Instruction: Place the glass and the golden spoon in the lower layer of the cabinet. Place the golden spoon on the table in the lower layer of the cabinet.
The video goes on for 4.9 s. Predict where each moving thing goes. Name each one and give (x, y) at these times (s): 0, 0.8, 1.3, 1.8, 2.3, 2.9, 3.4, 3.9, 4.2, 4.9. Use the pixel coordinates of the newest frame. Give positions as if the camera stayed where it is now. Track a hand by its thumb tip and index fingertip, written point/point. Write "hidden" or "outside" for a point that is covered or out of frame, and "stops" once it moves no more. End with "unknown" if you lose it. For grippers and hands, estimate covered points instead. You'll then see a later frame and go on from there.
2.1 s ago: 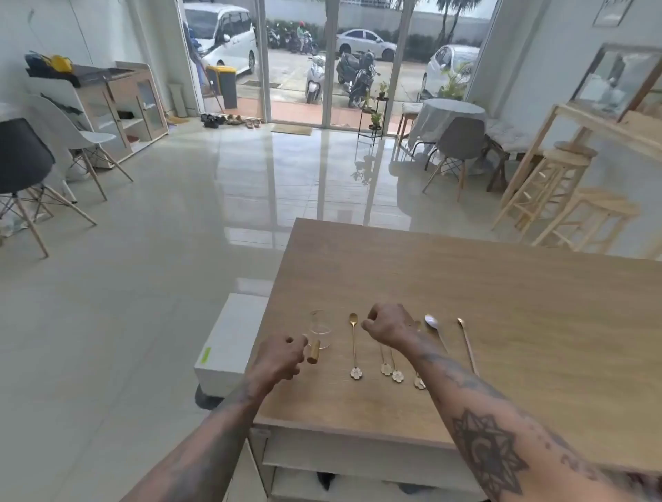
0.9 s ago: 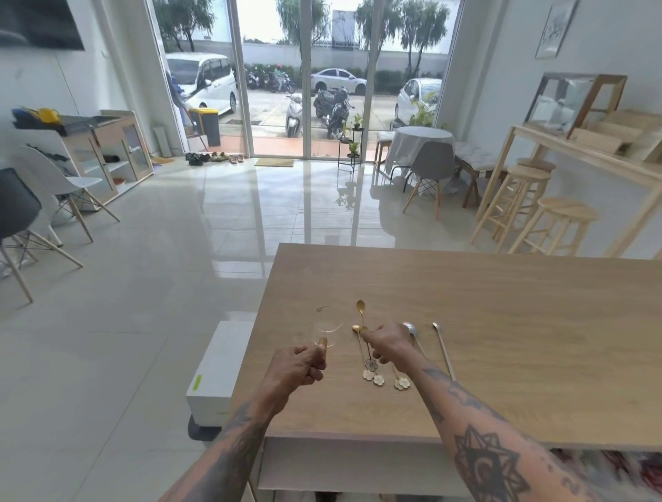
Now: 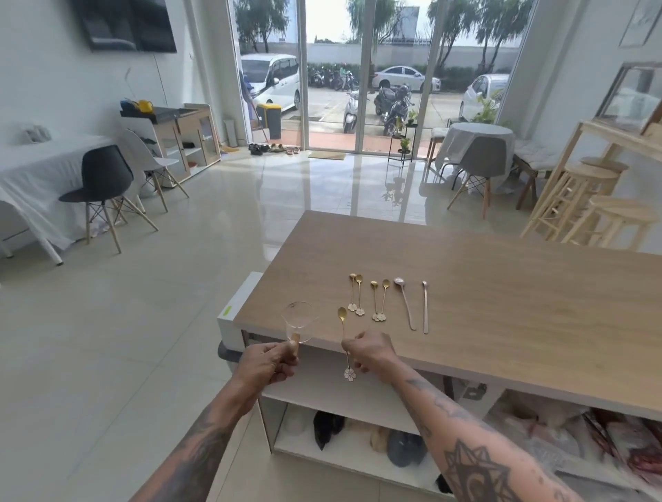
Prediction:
small glass cup with wooden handle: (298, 324) (283, 375) (294, 352) (289, 351) (294, 358) stops
golden spoon with flower end: (345, 344) (309, 392) (311, 365) (312, 361) stops
pair of golden flower spoons: (356, 294) (356, 294) (356, 294) (356, 294) (356, 294) (356, 294) (357, 292) (352, 297) (351, 295) (357, 263)
pair of golden flower spoons: (380, 300) (380, 300) (380, 300) (380, 300) (380, 300) (380, 300) (379, 297) (378, 299) (376, 294) (393, 260)
left hand: (297, 343)/(299, 355) (280, 394)/(283, 403) (295, 361)/(295, 369) (291, 361)/(289, 369) (269, 412)/(277, 414) (342, 290)/(345, 297) (365, 280)/(353, 286) (353, 284)/(350, 288) (358, 286)/(351, 284) (360, 257)/(358, 262)
right hand: (347, 343)/(349, 354) (311, 395)/(310, 408) (311, 365)/(314, 373) (317, 364)/(315, 370) (351, 393)/(348, 402) (408, 313)/(407, 315) (377, 289)/(384, 294) (381, 292)/(382, 298) (381, 291)/(380, 295) (394, 259)/(393, 266)

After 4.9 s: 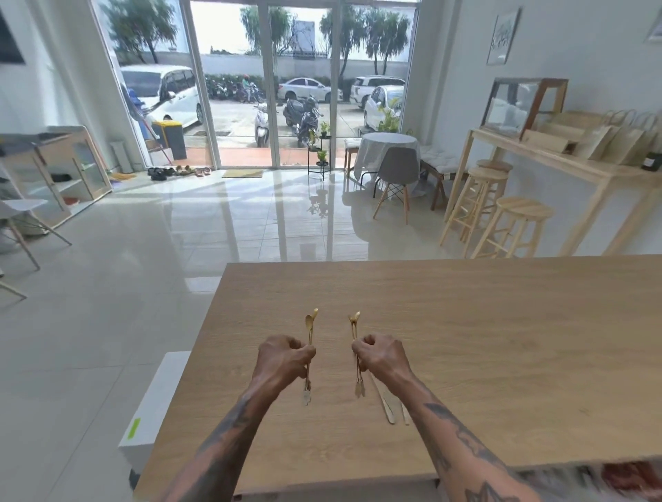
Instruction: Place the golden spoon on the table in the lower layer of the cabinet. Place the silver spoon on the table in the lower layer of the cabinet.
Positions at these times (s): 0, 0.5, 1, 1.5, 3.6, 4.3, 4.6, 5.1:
pair of golden flower spoons: (308, 356) (316, 402) outside outside (295, 492) stops
pair of golden flower spoons: (357, 354) (381, 402) outside outside (313, 498) stops
long silver spoon with wide bowl: (380, 393) (380, 393) (380, 393) (380, 393) (380, 393) (380, 393) (375, 387) (367, 381)
slim silver spoon with small bowl: (401, 404) (401, 404) (401, 404) (401, 404) (401, 404) (401, 404) (397, 383) (402, 376)
left hand: (311, 352)/(310, 359) (318, 402)/(320, 410) outside outside outside (372, 373)/(373, 385) (377, 371)/(371, 381) (371, 375)/(373, 380)
right hand: (356, 345)/(356, 357) (377, 386)/(379, 400) outside outside outside (405, 368)/(409, 381) (392, 369)/(396, 381) (400, 370)/(403, 374)

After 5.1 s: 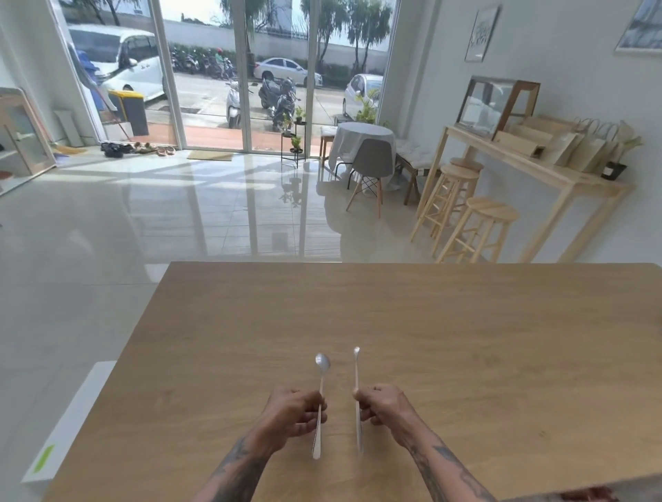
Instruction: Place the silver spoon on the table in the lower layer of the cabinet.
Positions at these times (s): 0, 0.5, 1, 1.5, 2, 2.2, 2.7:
long silver spoon with wide bowl: (320, 406) (295, 501) outside outside outside outside (276, 501)
slim silver spoon with small bowl: (358, 402) (359, 479) outside outside outside (297, 497) (295, 498)
left hand: (323, 402)/(325, 408) (301, 500)/outside outside outside outside outside outside
right hand: (355, 397)/(358, 401) (356, 480)/(366, 494) outside outside outside (294, 500)/(296, 500) (301, 497)/outside

